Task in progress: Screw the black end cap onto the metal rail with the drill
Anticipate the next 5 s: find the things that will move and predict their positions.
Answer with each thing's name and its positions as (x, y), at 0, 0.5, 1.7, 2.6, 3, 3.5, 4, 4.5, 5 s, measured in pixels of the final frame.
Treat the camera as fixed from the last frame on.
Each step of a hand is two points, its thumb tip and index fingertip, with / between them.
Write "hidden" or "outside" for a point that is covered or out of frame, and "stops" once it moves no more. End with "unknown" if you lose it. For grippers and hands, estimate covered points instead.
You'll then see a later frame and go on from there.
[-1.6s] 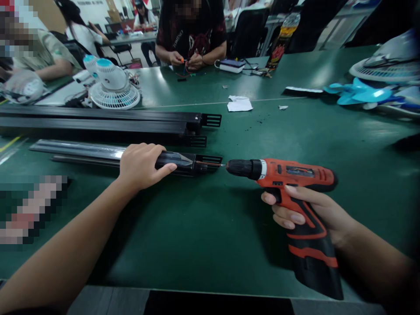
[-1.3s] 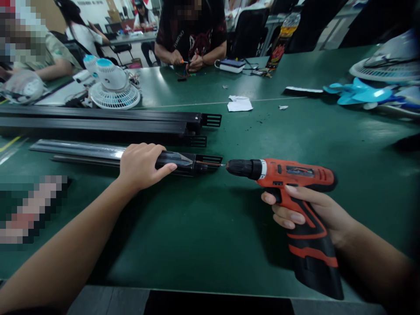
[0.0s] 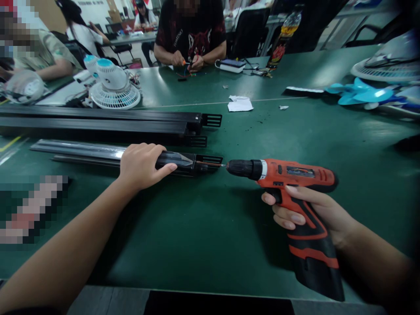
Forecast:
right hand: (281, 187)/(271, 201) (280, 188)/(271, 201) (287, 192)/(256, 195) (289, 190)/(278, 204) (288, 192)/(280, 206) (285, 193)/(276, 204) stops

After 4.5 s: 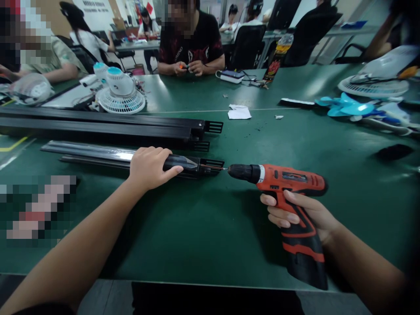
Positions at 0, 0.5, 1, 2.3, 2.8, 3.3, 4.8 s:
right hand: (282, 193)/(274, 202) (282, 193)/(273, 203) (280, 194)/(272, 203) (281, 192)/(272, 202) (281, 192)/(274, 199) (281, 192)/(261, 202) (280, 191)/(256, 197)

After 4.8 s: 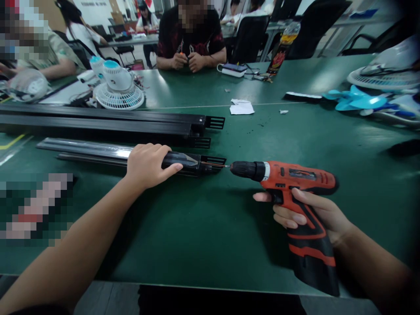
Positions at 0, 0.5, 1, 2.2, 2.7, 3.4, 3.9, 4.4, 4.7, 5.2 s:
right hand: (286, 189)/(260, 196) (288, 192)/(278, 203) (287, 191)/(272, 202) (289, 192)/(274, 202) (287, 192)/(261, 197) (287, 192)/(260, 198) (290, 192)/(278, 203) (288, 192)/(273, 202) stops

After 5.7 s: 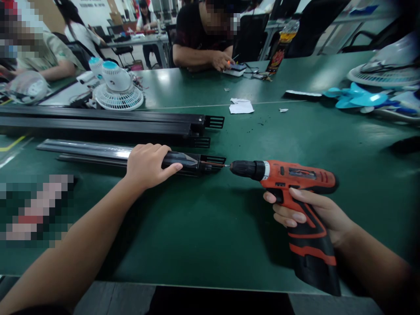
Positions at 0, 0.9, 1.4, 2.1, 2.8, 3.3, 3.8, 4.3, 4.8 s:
right hand: (286, 190)/(272, 200) (286, 191)/(276, 201) (286, 192)/(274, 201) (285, 191)/(273, 200) (285, 191)/(276, 202) (285, 190)/(277, 201) (286, 188)/(279, 199) (285, 188)/(281, 201) (286, 187)/(281, 202)

